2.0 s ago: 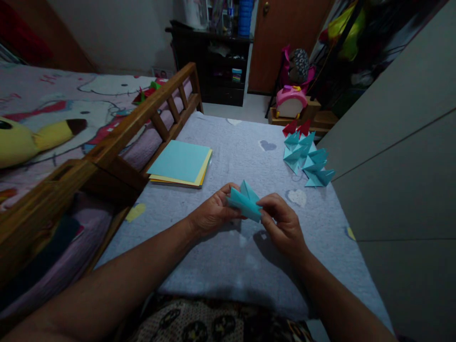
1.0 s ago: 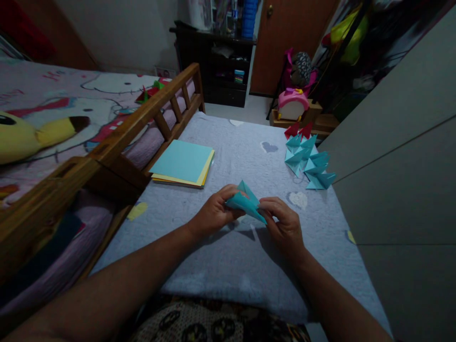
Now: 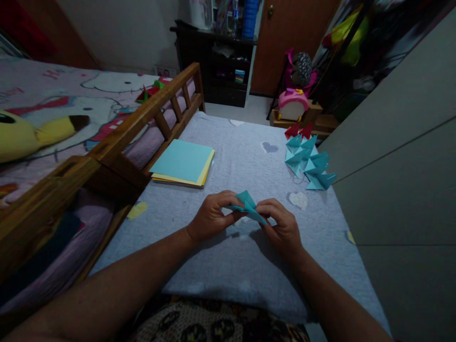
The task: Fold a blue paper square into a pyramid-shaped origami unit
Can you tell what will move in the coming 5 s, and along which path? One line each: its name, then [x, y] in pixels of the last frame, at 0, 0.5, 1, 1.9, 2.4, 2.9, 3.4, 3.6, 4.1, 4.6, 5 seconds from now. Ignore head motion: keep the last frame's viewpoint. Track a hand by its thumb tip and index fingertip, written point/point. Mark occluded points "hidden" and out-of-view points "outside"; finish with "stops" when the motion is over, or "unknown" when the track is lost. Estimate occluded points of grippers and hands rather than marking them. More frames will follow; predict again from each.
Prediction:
folded blue origami paper: [248, 206] [247, 208] [249, 203] [253, 205] [252, 201] [256, 207] [256, 213] [246, 198] [249, 196] [246, 198] [245, 199]
left hand: [247, 213]/[247, 213] [246, 215]/[244, 216] [250, 213]/[244, 192] [258, 218]/[258, 215] [254, 216]/[253, 213] [256, 219]/[250, 216] [254, 222]/[246, 221] [250, 210]/[245, 207] [249, 206]/[246, 204] [250, 208]/[245, 207] [249, 206]/[246, 209]
right hand: [259, 215]/[252, 216] [257, 216]/[251, 218] [263, 218]/[262, 202] [253, 215]/[255, 213] [255, 213]/[252, 213] [256, 214]/[260, 217] [280, 198]/[278, 207] [270, 202]/[268, 191] [264, 203]/[269, 199] [265, 202]/[268, 199] [267, 205]/[264, 197]

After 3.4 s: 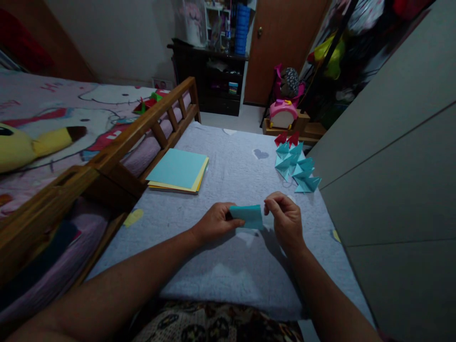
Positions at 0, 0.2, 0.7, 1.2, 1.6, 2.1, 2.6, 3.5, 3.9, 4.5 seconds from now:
folded blue origami paper: [248, 216] [238, 202] [240, 200] [238, 202] [237, 202] [237, 200] [238, 205] [240, 202] [242, 202] [238, 207]
left hand: [245, 224]/[238, 223] [242, 212]/[238, 210] [240, 209]/[238, 207] [241, 210]/[237, 210] [241, 209]/[238, 212] [237, 207]/[237, 208] [241, 209]/[241, 208] [241, 208]/[239, 209] [241, 211]/[242, 211] [246, 214]/[246, 208]
right hand: [268, 200]/[267, 208] [259, 204]/[258, 194] [254, 206]/[259, 202] [255, 205]/[258, 202] [256, 207]/[254, 200] [258, 207]/[254, 202] [256, 209]/[255, 209] [258, 209]/[255, 205] [261, 210]/[250, 207] [249, 223]/[245, 211]

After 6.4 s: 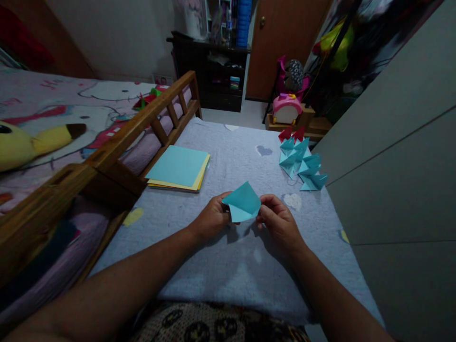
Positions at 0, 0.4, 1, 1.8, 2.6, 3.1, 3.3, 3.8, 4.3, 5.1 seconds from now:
folded blue origami paper: [243, 203] [241, 208] [238, 207] [238, 205] [239, 212] [241, 215] [240, 217] [245, 227] [243, 228] [244, 233]
left hand: [249, 215]/[244, 210] [251, 220]/[249, 211] [248, 221]/[238, 183] [245, 218]/[239, 188] [230, 207]/[246, 201] [234, 229]/[250, 207] [241, 222]/[250, 213] [243, 231]/[254, 226] [246, 236]/[254, 232] [248, 241]/[254, 238]
right hand: [259, 207]/[260, 205] [255, 208]/[259, 207] [254, 212]/[251, 211] [255, 214]/[245, 211] [255, 215]/[244, 214] [257, 214]/[246, 213] [257, 211]/[249, 212] [248, 210]/[250, 214] [250, 206]/[253, 214] [251, 207]/[252, 218]

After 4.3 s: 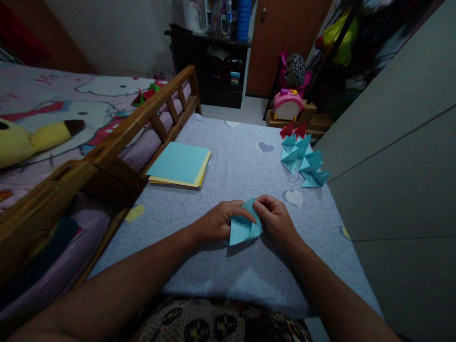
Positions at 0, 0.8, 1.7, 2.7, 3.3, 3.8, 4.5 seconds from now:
folded blue origami paper: [245, 224] [246, 230] [245, 231] [245, 233] [246, 234] [243, 228] [237, 207]
left hand: [249, 233]/[256, 229] [250, 238]/[256, 235] [252, 241]/[258, 238] [251, 244]/[258, 240] [251, 244]/[258, 241] [250, 237]/[254, 233] [241, 213]/[245, 206]
right hand: [253, 203]/[255, 210] [253, 204]/[254, 215] [257, 209]/[252, 203] [255, 210]/[251, 209] [254, 208]/[252, 210] [251, 210]/[254, 217] [254, 218]/[253, 205]

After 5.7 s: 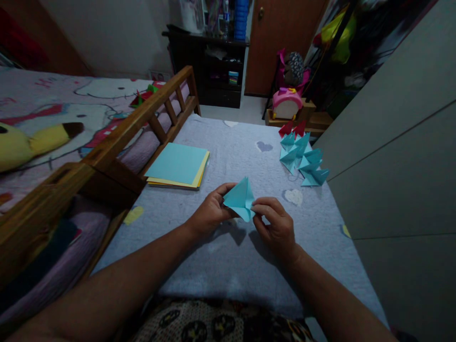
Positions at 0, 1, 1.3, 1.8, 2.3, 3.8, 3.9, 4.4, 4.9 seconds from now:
folded blue origami paper: [240, 199] [240, 200] [238, 202] [237, 202] [239, 202] [245, 208] stops
left hand: [246, 215]/[241, 189] [246, 212]/[243, 216] [245, 212]/[240, 218] [244, 216]/[237, 220] [246, 216]/[243, 220] [249, 224]/[250, 222] [249, 226]/[247, 225] [250, 223]/[251, 220] [250, 224]/[248, 225]
right hand: [257, 212]/[249, 212] [252, 214]/[245, 211] [254, 213]/[252, 213] [253, 216]/[246, 212] [252, 216]/[246, 214] [259, 205]/[262, 212] [261, 204]/[262, 210] stops

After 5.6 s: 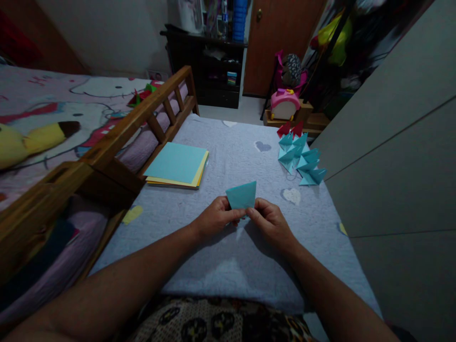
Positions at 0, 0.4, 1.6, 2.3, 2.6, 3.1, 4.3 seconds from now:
folded blue origami paper: [242, 197] [244, 203] [255, 221] [246, 197] [243, 200] [245, 193] [250, 197]
left hand: [249, 212]/[243, 217] [250, 220]/[248, 220] [240, 234]/[254, 221] [242, 201]/[237, 205] [245, 205]/[245, 207] [245, 202]/[243, 205] [242, 206]/[241, 189]
right hand: [248, 210]/[250, 219] [250, 209]/[248, 215] [251, 231]/[247, 217] [254, 201]/[257, 196] [253, 201]/[256, 198] [259, 204]/[257, 199] [262, 199]/[265, 196]

